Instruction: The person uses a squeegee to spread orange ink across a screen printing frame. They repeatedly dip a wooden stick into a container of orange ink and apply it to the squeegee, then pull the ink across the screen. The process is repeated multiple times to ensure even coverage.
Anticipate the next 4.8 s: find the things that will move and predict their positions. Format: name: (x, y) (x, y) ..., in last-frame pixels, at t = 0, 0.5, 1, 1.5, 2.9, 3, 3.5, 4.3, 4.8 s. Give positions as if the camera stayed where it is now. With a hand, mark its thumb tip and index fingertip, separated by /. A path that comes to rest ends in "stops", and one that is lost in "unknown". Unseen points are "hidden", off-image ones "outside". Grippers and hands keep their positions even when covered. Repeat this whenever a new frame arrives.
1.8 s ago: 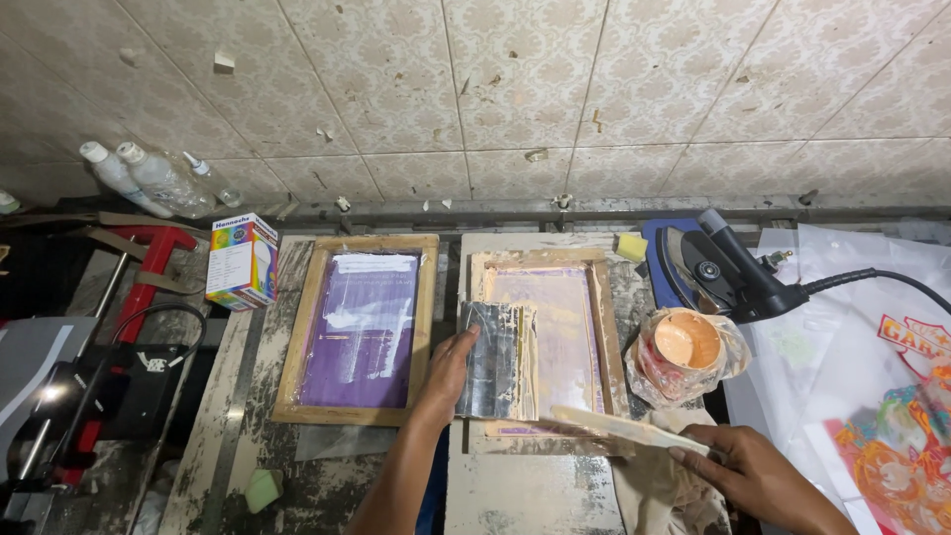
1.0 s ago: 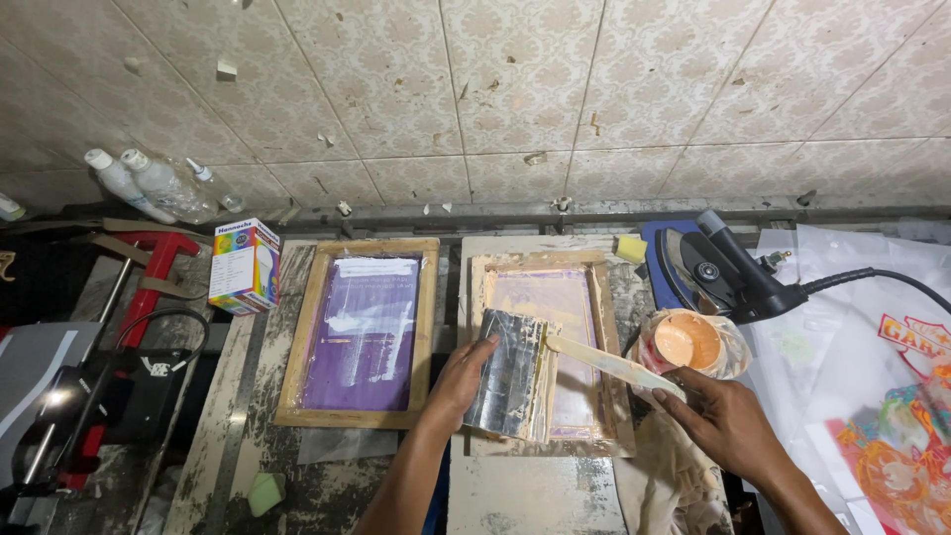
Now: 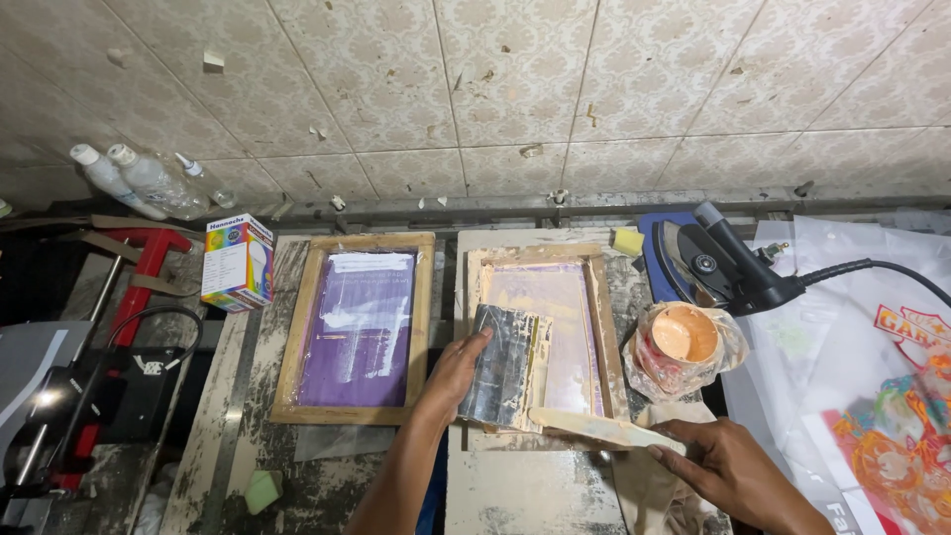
flat ink spatula stick: (608, 431) (636, 363) (629, 352) (617, 388) (658, 354) (652, 357) (644, 354) (644, 370) (641, 398)
left hand: (487, 330)/(489, 330) (495, 331)/(495, 331) (496, 334)/(489, 335) (492, 332)/(492, 332) (520, 419)/(505, 389) (519, 440)/(509, 392) (515, 408)/(509, 397) (520, 424)/(510, 392) (513, 436)/(510, 385)
right hand: (656, 451)/(639, 443) (679, 393)/(672, 377) (674, 376)/(670, 369) (665, 413)/(655, 398) (699, 380)/(680, 380) (694, 381)/(675, 385) (691, 378)/(675, 374) (691, 395)/(668, 387) (690, 422)/(664, 412)

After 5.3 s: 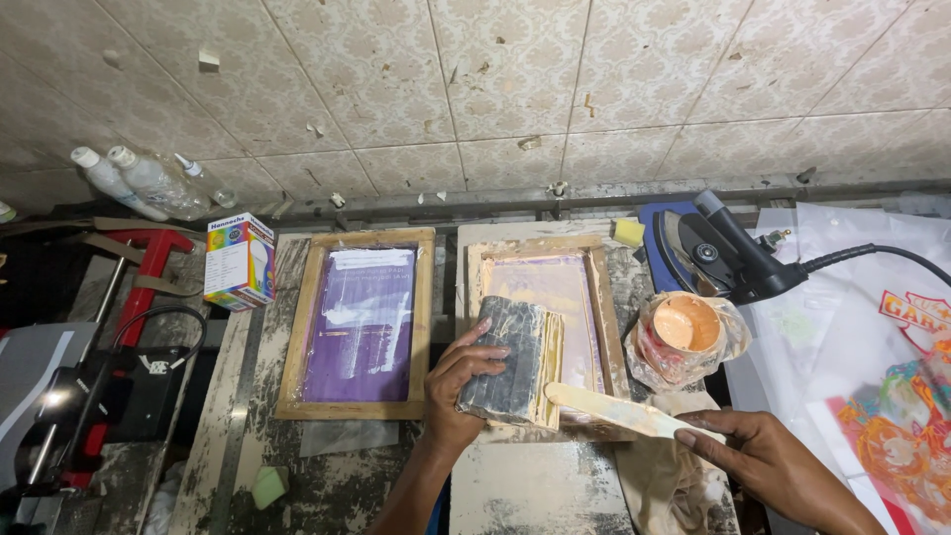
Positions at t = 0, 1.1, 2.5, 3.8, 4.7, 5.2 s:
metal-handled squeegee: (511, 363) (477, 362) (476, 364) (494, 368) (514, 385) (531, 410)
flat ink spatula stick: (633, 415) (572, 324) (577, 341) (709, 354) (690, 348) (697, 345)
left hand: (490, 387)/(502, 372) (470, 377)/(464, 370) (457, 376)/(460, 375) (484, 383)/(482, 373) (503, 370)/(501, 370) (522, 404)/(517, 402)
right hand: (684, 438)/(655, 427) (595, 362)/(593, 331) (606, 383)/(605, 352) (750, 423)/(747, 383) (692, 379)/(696, 378) (708, 371)/(711, 369)

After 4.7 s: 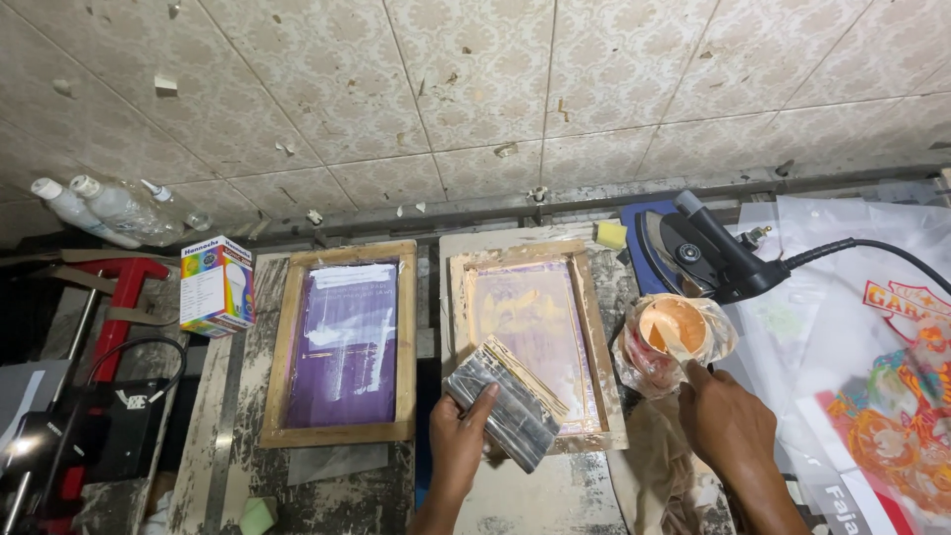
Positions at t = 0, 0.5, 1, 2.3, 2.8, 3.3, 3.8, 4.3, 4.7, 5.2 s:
metal-handled squeegee: (505, 403) (524, 425) stops
flat ink spatula stick: (682, 354) (688, 352) (687, 347) (684, 364) (679, 362) (683, 365) (688, 365) (694, 365) (696, 365) (687, 373)
left hand: (494, 389)/(492, 387) (514, 421)/(510, 417) unknown
right hand: (686, 386)/(690, 384) (700, 379)/(703, 375) (707, 387)/(709, 379) (678, 388)/(691, 397) (673, 399)/(684, 381) (670, 407)/(688, 377) (677, 415)/(693, 381) (682, 423)/(702, 388) (688, 427)/(705, 393) (679, 415)/(694, 387)

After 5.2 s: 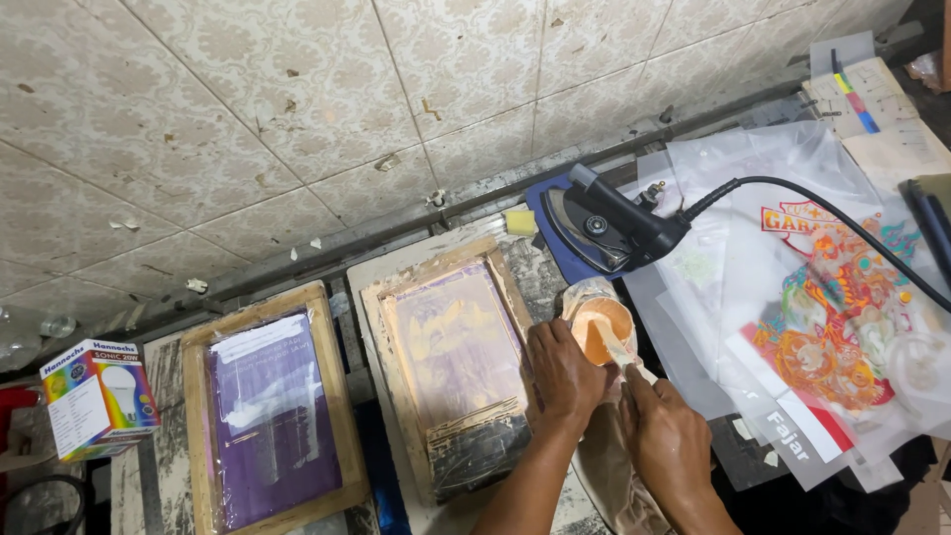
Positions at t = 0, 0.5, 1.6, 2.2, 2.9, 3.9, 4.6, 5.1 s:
flat ink spatula stick: (618, 352) (614, 347) (630, 343) (617, 354) (616, 344) (639, 328) (578, 340) (503, 364)
left hand: (616, 361)/(567, 332) (581, 348)/(567, 332) (593, 349)/(565, 332) (586, 347)/(567, 335) (567, 333)/(566, 337) (610, 348)/(567, 331) (616, 409)/(538, 328) (419, 437)/(397, 423)
right hand: (620, 398)/(628, 364) (610, 391)/(624, 356) (637, 400)/(643, 365) (616, 395)/(624, 364) (616, 393)/(624, 352) (649, 391)/(652, 358) (648, 400)/(642, 366) (534, 403)/(531, 402)

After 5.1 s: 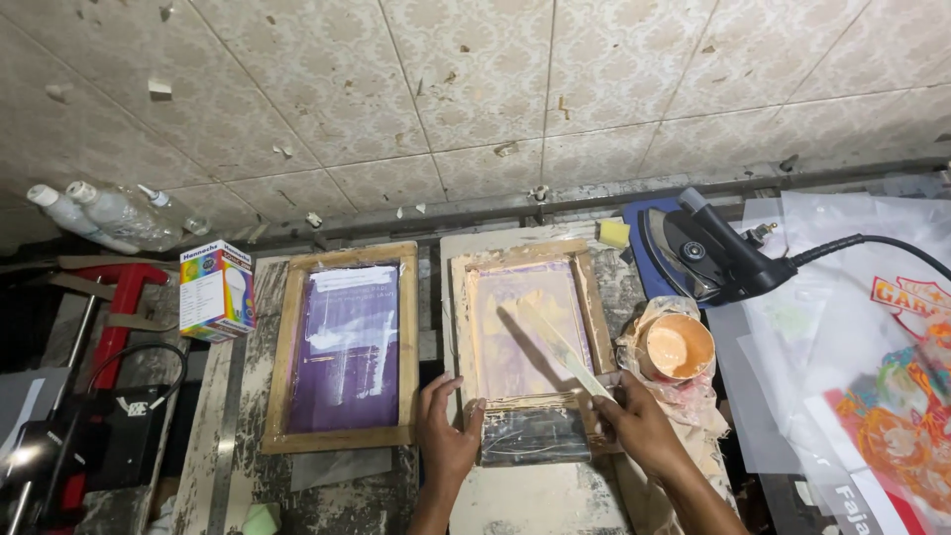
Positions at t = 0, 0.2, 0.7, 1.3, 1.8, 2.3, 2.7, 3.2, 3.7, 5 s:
metal-handled squeegee: (532, 431) (532, 431) (532, 431) (532, 431) (532, 431) (532, 431) (532, 431) (532, 431) (528, 429) (524, 335)
flat ink spatula stick: (569, 358) (559, 333) (534, 331) (534, 334) (539, 343) (620, 374) (731, 377) (690, 369) (701, 380) (701, 380)
left hand: (480, 399)/(462, 381) (480, 387)/(472, 370) (481, 375)/(473, 360) (482, 375)/(472, 360) (484, 375)/(472, 361) (482, 379)/(473, 364) (472, 388)/(470, 371) (455, 396)/(447, 378) (454, 392)/(453, 380) (465, 390)/(469, 380)
right hand: (597, 397)/(594, 396) (588, 375)/(587, 361) (565, 366)/(554, 334) (583, 389)/(553, 350) (597, 400)/(565, 365) (681, 407)/(655, 388) (788, 433)/(773, 398) (653, 423)/(655, 388) (539, 455)/(521, 428) (535, 341)/(531, 338)

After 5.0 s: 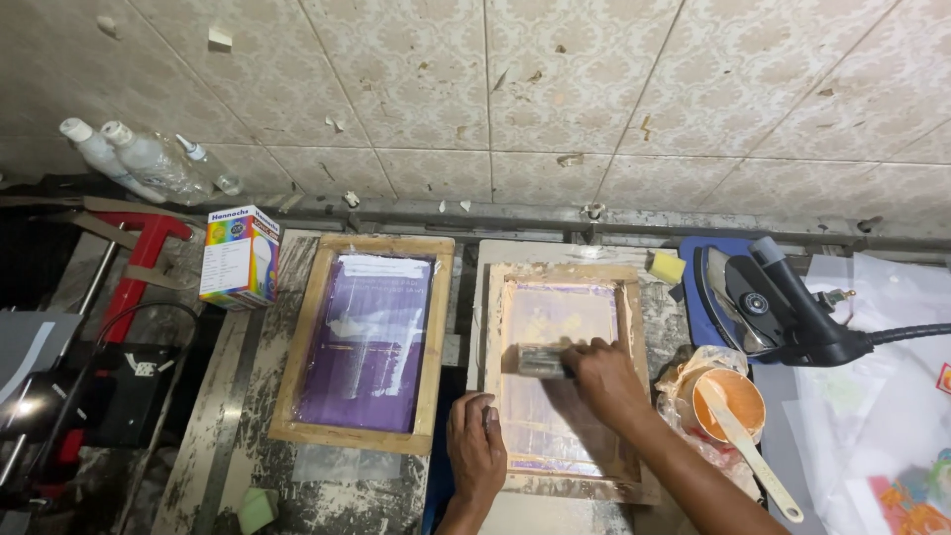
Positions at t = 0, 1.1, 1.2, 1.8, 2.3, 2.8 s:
metal-handled squeegee: (556, 361) (559, 370) (562, 337) (560, 319) (563, 332) (564, 317)
right hand: (568, 370)/(563, 365) (573, 367)/(572, 370) (568, 353)/(569, 345) (575, 322)/(570, 331) (574, 342)/(573, 351) (580, 322)/(576, 328)

